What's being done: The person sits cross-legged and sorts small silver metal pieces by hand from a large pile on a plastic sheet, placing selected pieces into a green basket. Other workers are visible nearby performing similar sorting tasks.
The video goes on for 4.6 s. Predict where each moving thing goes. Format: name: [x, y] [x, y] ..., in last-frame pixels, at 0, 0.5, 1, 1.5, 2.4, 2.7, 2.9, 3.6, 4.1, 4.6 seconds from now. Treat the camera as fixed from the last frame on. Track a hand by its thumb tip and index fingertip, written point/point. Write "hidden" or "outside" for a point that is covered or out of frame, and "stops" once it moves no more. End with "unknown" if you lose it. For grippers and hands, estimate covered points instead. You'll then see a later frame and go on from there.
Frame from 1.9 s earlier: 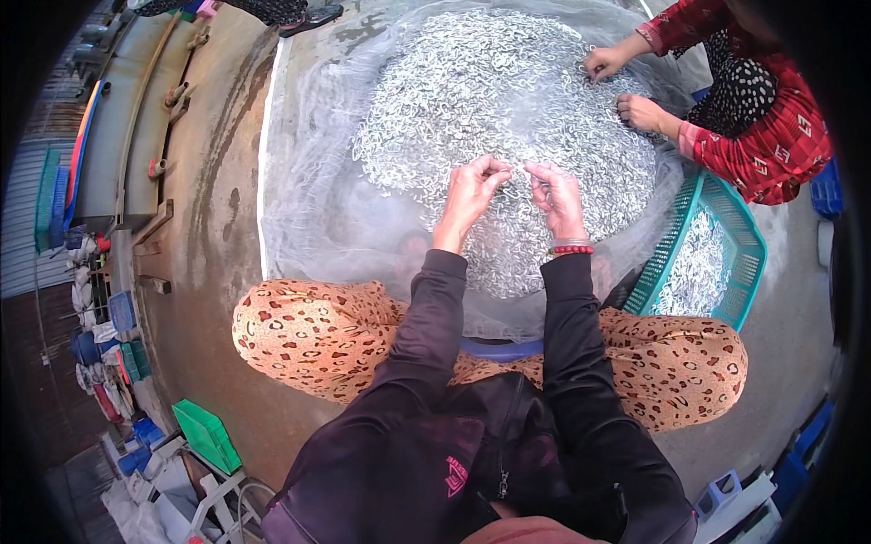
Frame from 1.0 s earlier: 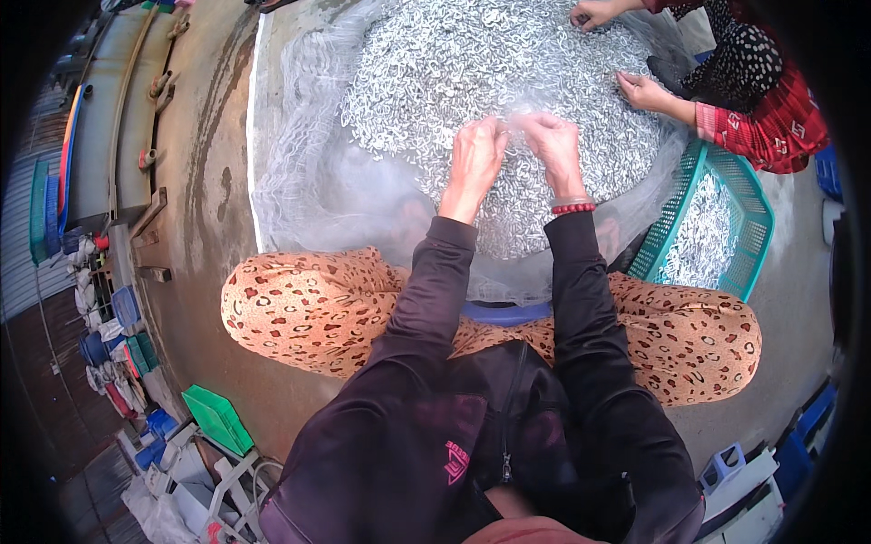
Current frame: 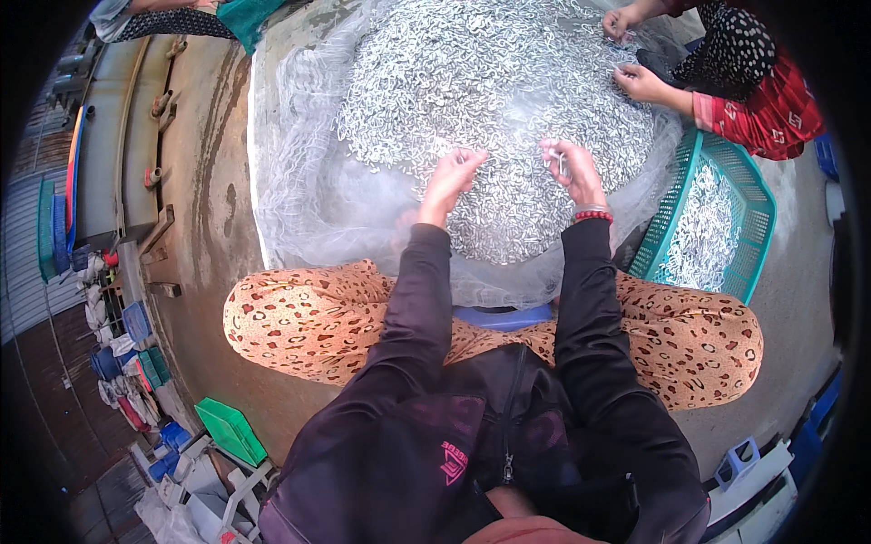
handful of small silver metal pieces: [558, 160] [524, 152] [516, 148] [520, 133] [514, 143] [526, 133] [514, 129] [570, 145] [570, 148] [562, 133]
left hand: [484, 158]/[474, 164] [453, 134]/[454, 149] [498, 136]/[507, 143] [496, 131]/[495, 126] [481, 113]/[476, 102] [496, 126]/[494, 119] [500, 135]/[497, 129] [422, 128]/[431, 124] [497, 159]/[488, 155] [472, 140]/[476, 141]
right hand: [554, 142]/[542, 144] [514, 149]/[516, 158] [523, 146]/[527, 159] [527, 129]/[530, 145] [516, 118]/[505, 129] [524, 119]/[521, 120] [519, 124]/[520, 125] [587, 127]/[579, 122] [581, 135]/[573, 115] [576, 121]/[559, 96]

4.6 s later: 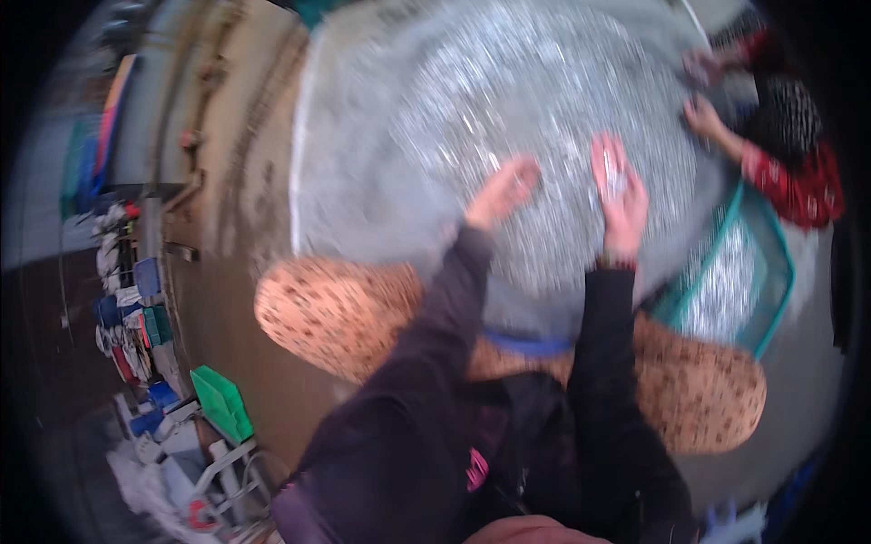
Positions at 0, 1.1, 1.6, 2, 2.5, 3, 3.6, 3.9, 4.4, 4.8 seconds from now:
handful of small silver metal pieces: [615, 177] [600, 201] [601, 208] [578, 204] [609, 212] [617, 195] [733, 306] hidden hidden hidden
left hand: [530, 167]/[532, 169] [557, 194]/[547, 190] [515, 141]/[527, 138] [552, 173]/[536, 169] [512, 143]/[521, 155] [644, 171]/[645, 159] [552, 178]/[549, 172] [545, 154]/[554, 144] [550, 200]/[544, 192] [535, 178]/[531, 181]
right hand: [630, 169]/[617, 141] [592, 194]/[594, 192] [610, 193]/[601, 190] [572, 195]/[582, 195] [624, 192]/[617, 192] [628, 169]/[613, 152] [745, 278]/[753, 289] [660, 181]/[660, 167] [566, 203]/[562, 185] [560, 205]/[565, 198]

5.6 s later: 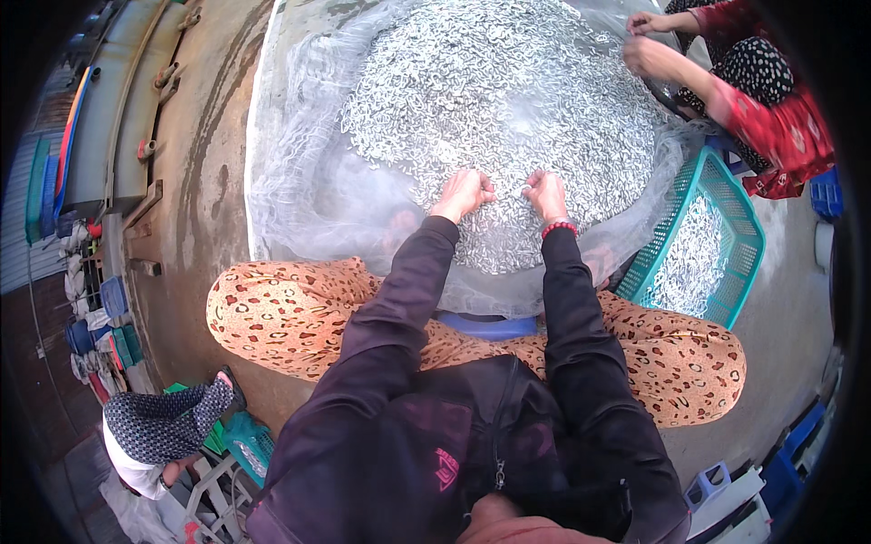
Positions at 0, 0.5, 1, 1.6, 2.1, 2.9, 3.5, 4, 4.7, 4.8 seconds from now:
handful of small silver metal hooks: hidden [554, 162] [517, 183] [533, 170] [551, 156] [531, 177] [529, 164] [546, 159] [528, 136] [530, 133]
left hand: [493, 194]/[489, 188] [468, 144]/[468, 139] [445, 168]/[437, 172] [444, 138]/[449, 132] [468, 159]/[460, 158] [504, 136]/[503, 138] [513, 143]/[504, 137] [481, 124]/[481, 119] [526, 138]/[514, 134] [522, 134]/[512, 133]
right hand: [526, 189]/[533, 182] [555, 153]/[547, 145] [507, 164]/[512, 174] [503, 170]/[505, 173] [558, 144]/[553, 141] [537, 147]/[514, 145] [527, 145]/[521, 139] [555, 129]/[534, 134] [538, 133]/[531, 133] [542, 131]/[537, 131]

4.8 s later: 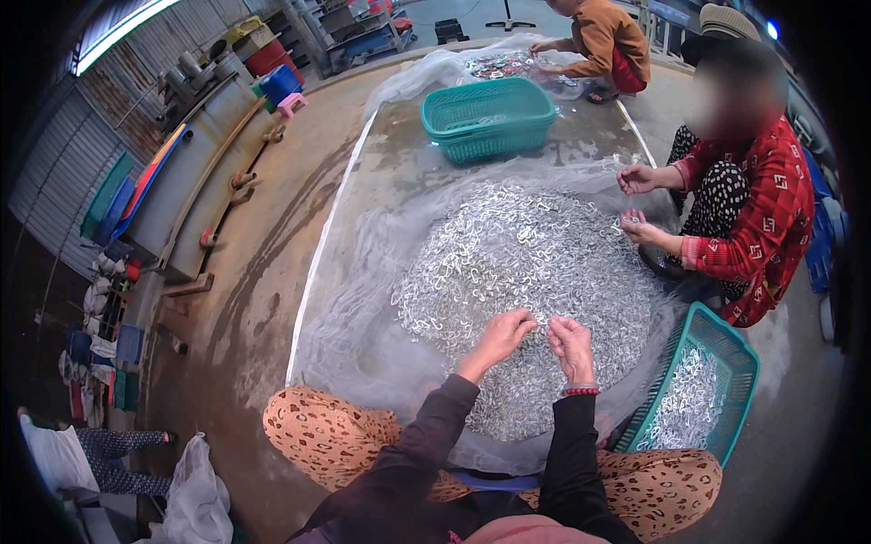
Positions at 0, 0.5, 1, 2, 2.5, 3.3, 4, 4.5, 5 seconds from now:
handful of small silver metal hooks: [543, 322] [544, 322] [531, 331] [545, 333] [588, 335] [596, 335] [531, 335] [573, 351] [582, 336]
left hand: [536, 324]/[529, 323] [539, 327]/[531, 323] [524, 320]/[521, 320] [524, 316]/[519, 314] [491, 298]/[495, 310] [513, 360]/[509, 356] [517, 319]/[508, 325] [506, 349]/[492, 346] [485, 335]/[479, 331]
right hand: [553, 320]/[549, 319] [556, 312]/[557, 301] [540, 322]/[538, 312] [540, 314]/[534, 313] [594, 312]/[584, 302] [599, 310]/[590, 298] [521, 314]/[518, 315] [579, 332]/[573, 323] [587, 320]/[582, 306]

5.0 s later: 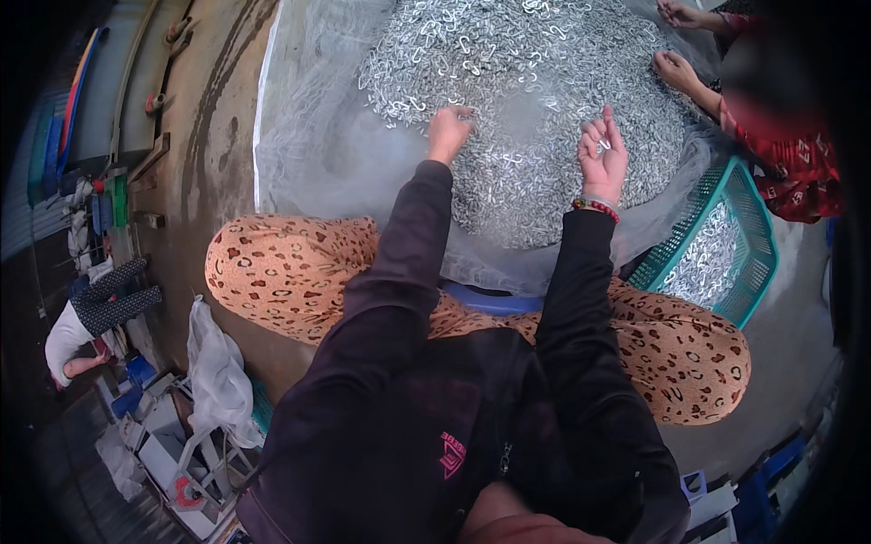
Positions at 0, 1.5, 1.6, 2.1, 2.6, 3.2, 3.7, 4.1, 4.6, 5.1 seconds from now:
handful of small silver metal hooks: [600, 144] [551, 119] [563, 125] [602, 139] [593, 150] [583, 162] [565, 161] [523, 130] [515, 126] [535, 132]
left hand: [475, 125]/[468, 121] [525, 115]/[516, 114] [524, 118]/[513, 118] [528, 146]/[520, 153] [514, 161]/[502, 154] [488, 140]/[472, 127] [491, 126]/[489, 125] [514, 130]/[510, 139] [499, 127]/[502, 126] [523, 125]/[516, 129]
right hand: [609, 127]/[603, 109] [547, 93]/[550, 106] [563, 92]/[568, 110] [605, 106]/[594, 103] [533, 152]/[535, 155] [586, 138]/[580, 123] [571, 134]/[564, 119] [526, 108]/[519, 109] [527, 122]/[521, 111] [536, 134]/[536, 129]

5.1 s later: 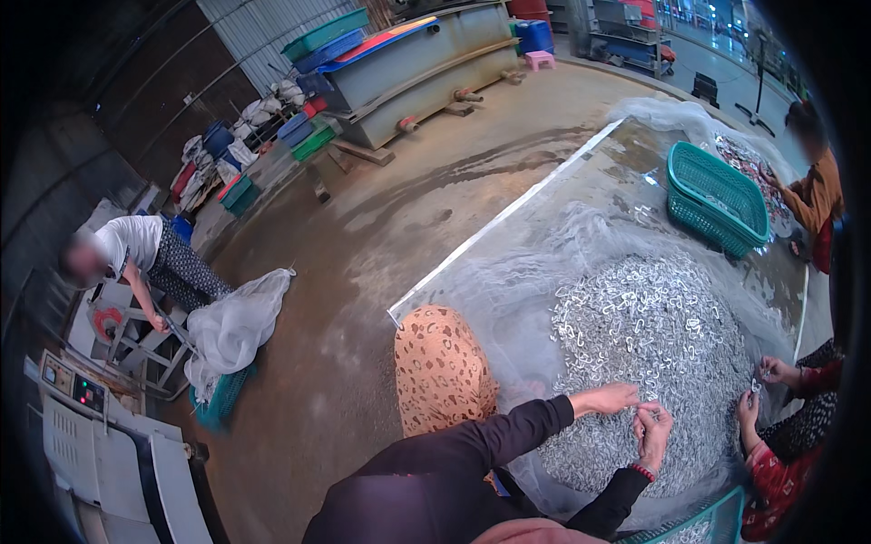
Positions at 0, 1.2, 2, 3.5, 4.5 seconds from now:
handful of small silver metal hooks: [640, 408] [650, 416] [638, 428] [657, 422] [653, 453]
left hand: [637, 399]/[629, 399] [648, 404]/[644, 404] [632, 422]/[634, 413] [650, 423]/[642, 422] [621, 387]/[617, 386]
right hand: [641, 410]/[643, 407] [661, 409]/[655, 406] [643, 422]/[639, 431] [674, 412]/[663, 426] [669, 436]/[663, 431]

